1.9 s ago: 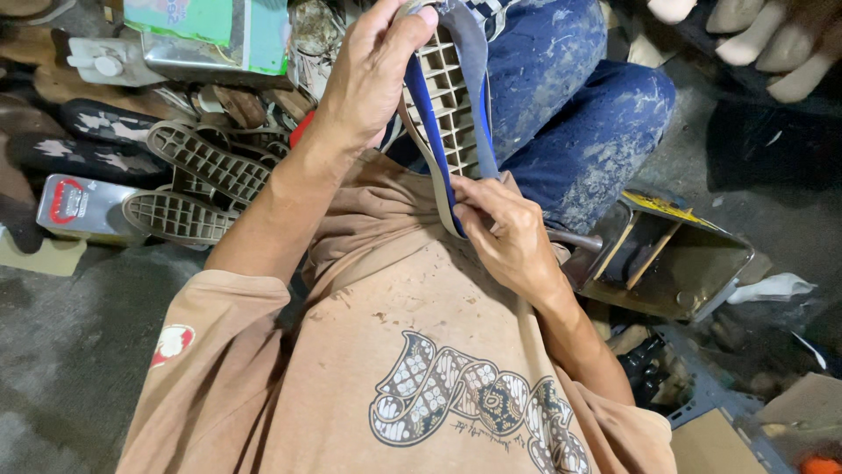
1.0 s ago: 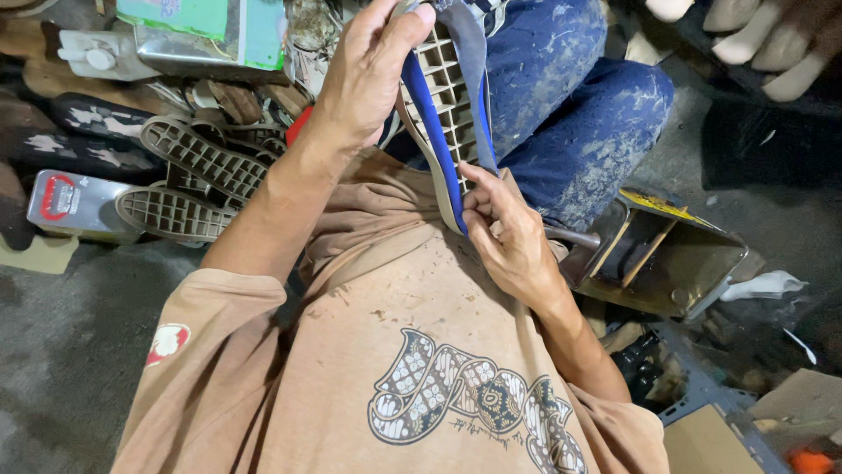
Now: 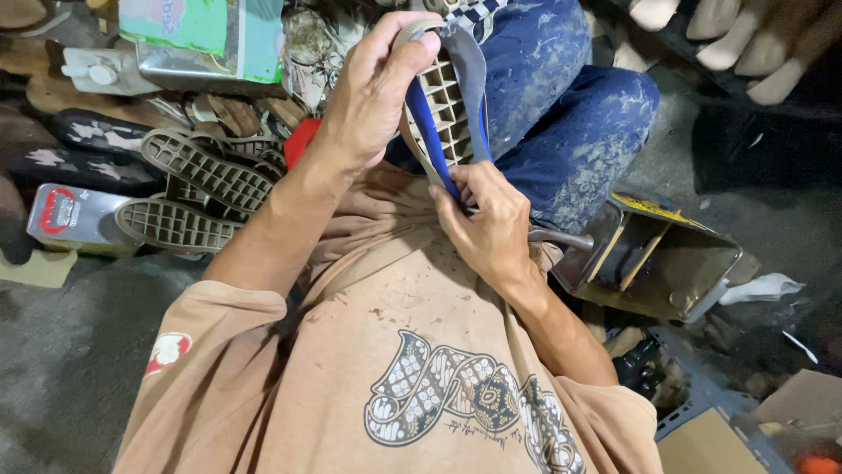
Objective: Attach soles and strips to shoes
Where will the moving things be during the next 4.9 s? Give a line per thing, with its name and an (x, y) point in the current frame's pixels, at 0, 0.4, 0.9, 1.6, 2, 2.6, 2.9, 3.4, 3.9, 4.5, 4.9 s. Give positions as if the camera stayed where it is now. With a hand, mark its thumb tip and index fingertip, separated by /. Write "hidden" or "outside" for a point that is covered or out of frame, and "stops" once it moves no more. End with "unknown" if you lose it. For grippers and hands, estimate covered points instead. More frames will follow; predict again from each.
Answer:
beige rubber sole with blue strips: (446, 112) (450, 108) (460, 100) (484, 142) (493, 142) (515, 150) (523, 157) (529, 200) (510, 153) (495, 153) (476, 98)
left hand: (433, 49)/(445, 38) (444, 58)/(454, 38) (458, 59)/(467, 42) (499, 90)/(498, 27) (486, 119)/(483, 55) (523, 127)/(535, 62) (552, 109)/(561, 70) (547, 165)/(575, 134) (525, 134)/(531, 80) (490, 155)/(506, 90) (476, 111)/(454, 55)
right hand: (439, 192)/(449, 188) (430, 172)/(443, 170) (426, 148)/(444, 154) (506, 125)/(539, 71) (547, 118)/(545, 86) (575, 133)/(573, 100) (585, 115)/(605, 71) (611, 160)/(587, 133) (539, 154)/(547, 124) (532, 149)/(547, 103) (558, 109)/(595, 28)

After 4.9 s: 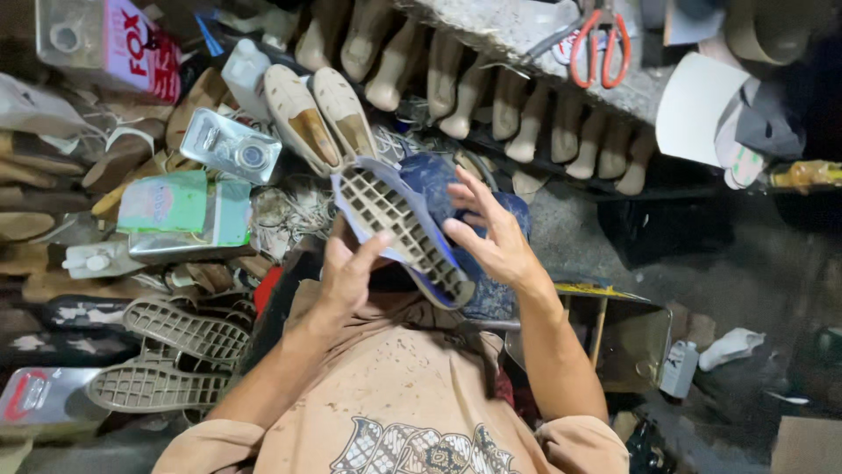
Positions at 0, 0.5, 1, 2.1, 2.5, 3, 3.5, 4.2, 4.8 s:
beige rubber sole with blue strips: (400, 233) (447, 242) stops
beige shoe upper on a last: (322, 33) (322, 33) (322, 33) (333, 31) (330, 41) (293, 88) (334, 195) (480, 325) (534, 303)
left hand: (395, 243)/(375, 209) (323, 76)/(308, 55) (336, 57)/(306, 38) (323, 28)/(317, 46) (321, 23)/(326, 37) (269, 114)/(290, 129) (296, 258)/(337, 259) (409, 357)/(428, 283) (438, 315)/(441, 316)
right hand: (450, 232)/(460, 181) (497, 230)/(504, 193) (528, 234)/(537, 213) (515, 238)/(514, 221) (365, 101)/(360, 64) (359, 77)/(357, 33) (425, 183)/(413, 145) (482, 336)/(449, 312) (515, 303)/(510, 320)

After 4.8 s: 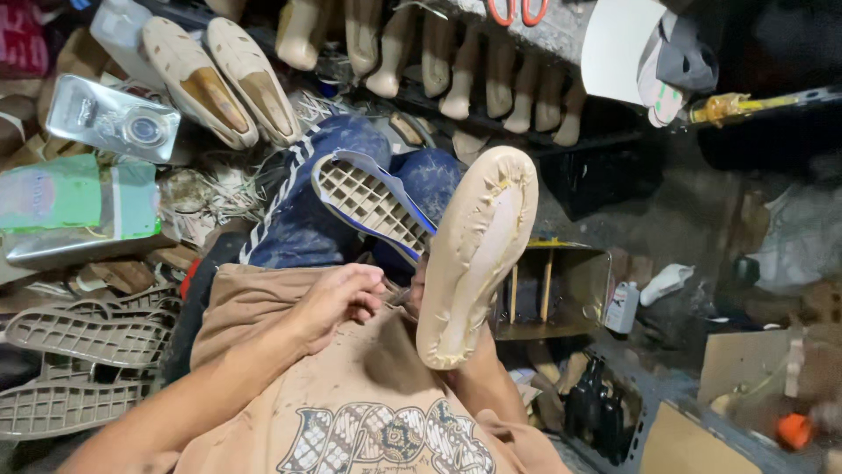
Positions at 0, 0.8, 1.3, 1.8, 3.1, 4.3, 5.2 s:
beige rubber sole with blue strips: (372, 205) (288, 166) (291, 156) (300, 152) (291, 140) (303, 135) (306, 129)
beige shoe upper on a last: (476, 257) (490, 232) (454, 185) (444, 181) (402, 239) (396, 249) (402, 242)
left hand: (380, 282)/(384, 283) (300, 201)/(287, 161) (210, 112)/(283, 112) (299, 142)/(262, 80) (274, 135)/(274, 89) (289, 134)/(293, 92) (291, 126)/(295, 90)
right hand: (457, 259)/(454, 277) (521, 285)/(427, 257) (490, 225)/(417, 207) (439, 239)/(439, 186) (384, 292)/(433, 236) (389, 300)/(435, 241) (394, 292)/(438, 234)

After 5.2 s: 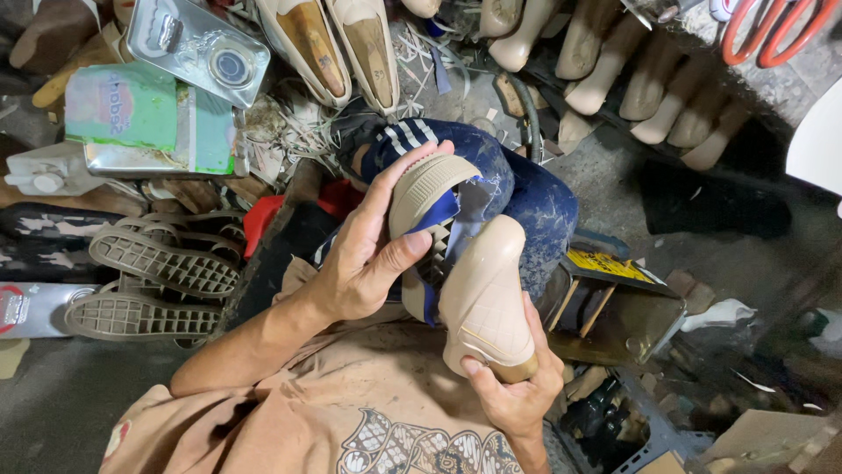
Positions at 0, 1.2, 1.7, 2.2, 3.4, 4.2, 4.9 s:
beige rubber sole with blue strips: (435, 221) (441, 212) (445, 211) (446, 211) (491, 338) (474, 407) (481, 418)
beige shoe upper on a last: (488, 298) (486, 286) (481, 283) (480, 278) (558, 320) (504, 343) (515, 345)
left hand: (426, 243)/(433, 156) (436, 239)/(444, 151) (444, 250)/(456, 161) (444, 251)/(459, 166) (527, 450)/(464, 365) (465, 418)/(469, 358) (488, 444)/(509, 372)
right hand: (468, 364)/(533, 308) (471, 351)/(533, 296) (469, 349)/(528, 294) (466, 342)/(522, 287) (597, 271)/(542, 277) (508, 253)/(482, 275) (475, 430)/(534, 415)

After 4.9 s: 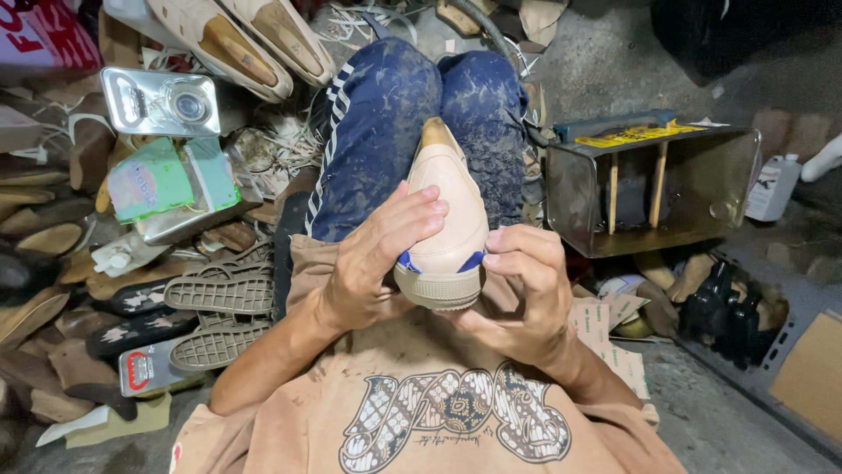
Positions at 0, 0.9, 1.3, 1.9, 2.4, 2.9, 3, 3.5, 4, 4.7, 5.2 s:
left hand: (448, 304)/(444, 229) (453, 300)/(445, 231) (456, 308)/(449, 229) (454, 299)/(449, 228) (458, 297)/(453, 232) (459, 293)/(456, 232) (459, 294)/(457, 234) (460, 296)/(464, 238) (463, 297)/(461, 236) (450, 291)/(451, 226) (452, 296)/(458, 238)
right hand: (451, 305)/(497, 266) (453, 304)/(483, 267) (445, 315)/(506, 233) (457, 303)/(498, 282) (448, 299)/(499, 262) (448, 298)/(500, 272) (451, 297)/(501, 273) (443, 298)/(500, 286) (448, 293)/(507, 294) (453, 292)/(486, 254) (454, 303)/(497, 294)

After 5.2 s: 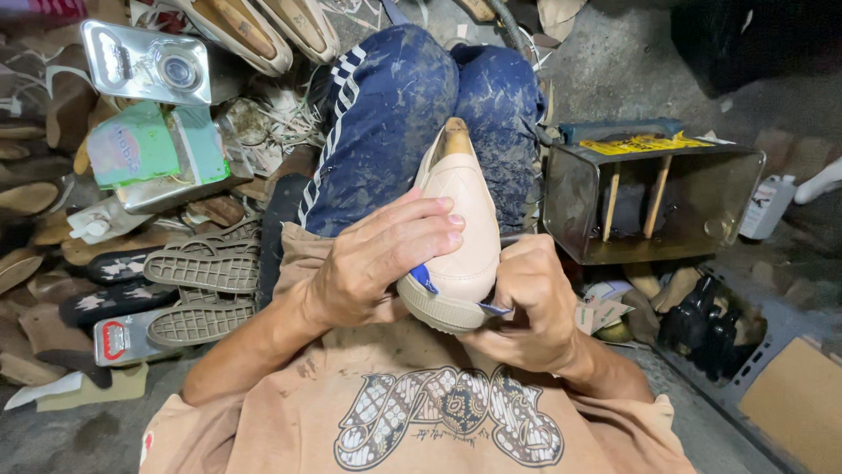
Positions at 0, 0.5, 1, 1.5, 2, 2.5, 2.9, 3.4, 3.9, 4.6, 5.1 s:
beige rubber sole with blue strips: (442, 308) (443, 311) (467, 322) (446, 324) (387, 297) (463, 256) (479, 206) (456, 178) (477, 232) (481, 211) (482, 220)
beige shoe upper on a last: (463, 215) (460, 215) (462, 223) (447, 256) (403, 226) (482, 189) (463, 150) (431, 136) (461, 137) (459, 147) (452, 140)
left hand: (450, 314)/(461, 253) (449, 317)/(459, 256) (463, 327)/(480, 264) (449, 336)/(375, 262) (396, 328)/(368, 254) (406, 302)/(354, 232) (433, 283)/(411, 217) (434, 262)/(399, 201) (425, 261)/(404, 206) (426, 266)/(405, 203) (430, 259)/(413, 215)
right hand: (449, 316)/(495, 311) (467, 327)/(497, 301) (485, 339)/(570, 248) (491, 340)/(592, 254) (474, 302)/(548, 190) (727, 234)/(642, 128) (589, 153)/(549, 88) (470, 169)/(491, 81) (497, 266)/(564, 214) (492, 236)/(512, 172) (491, 233)/(489, 228)

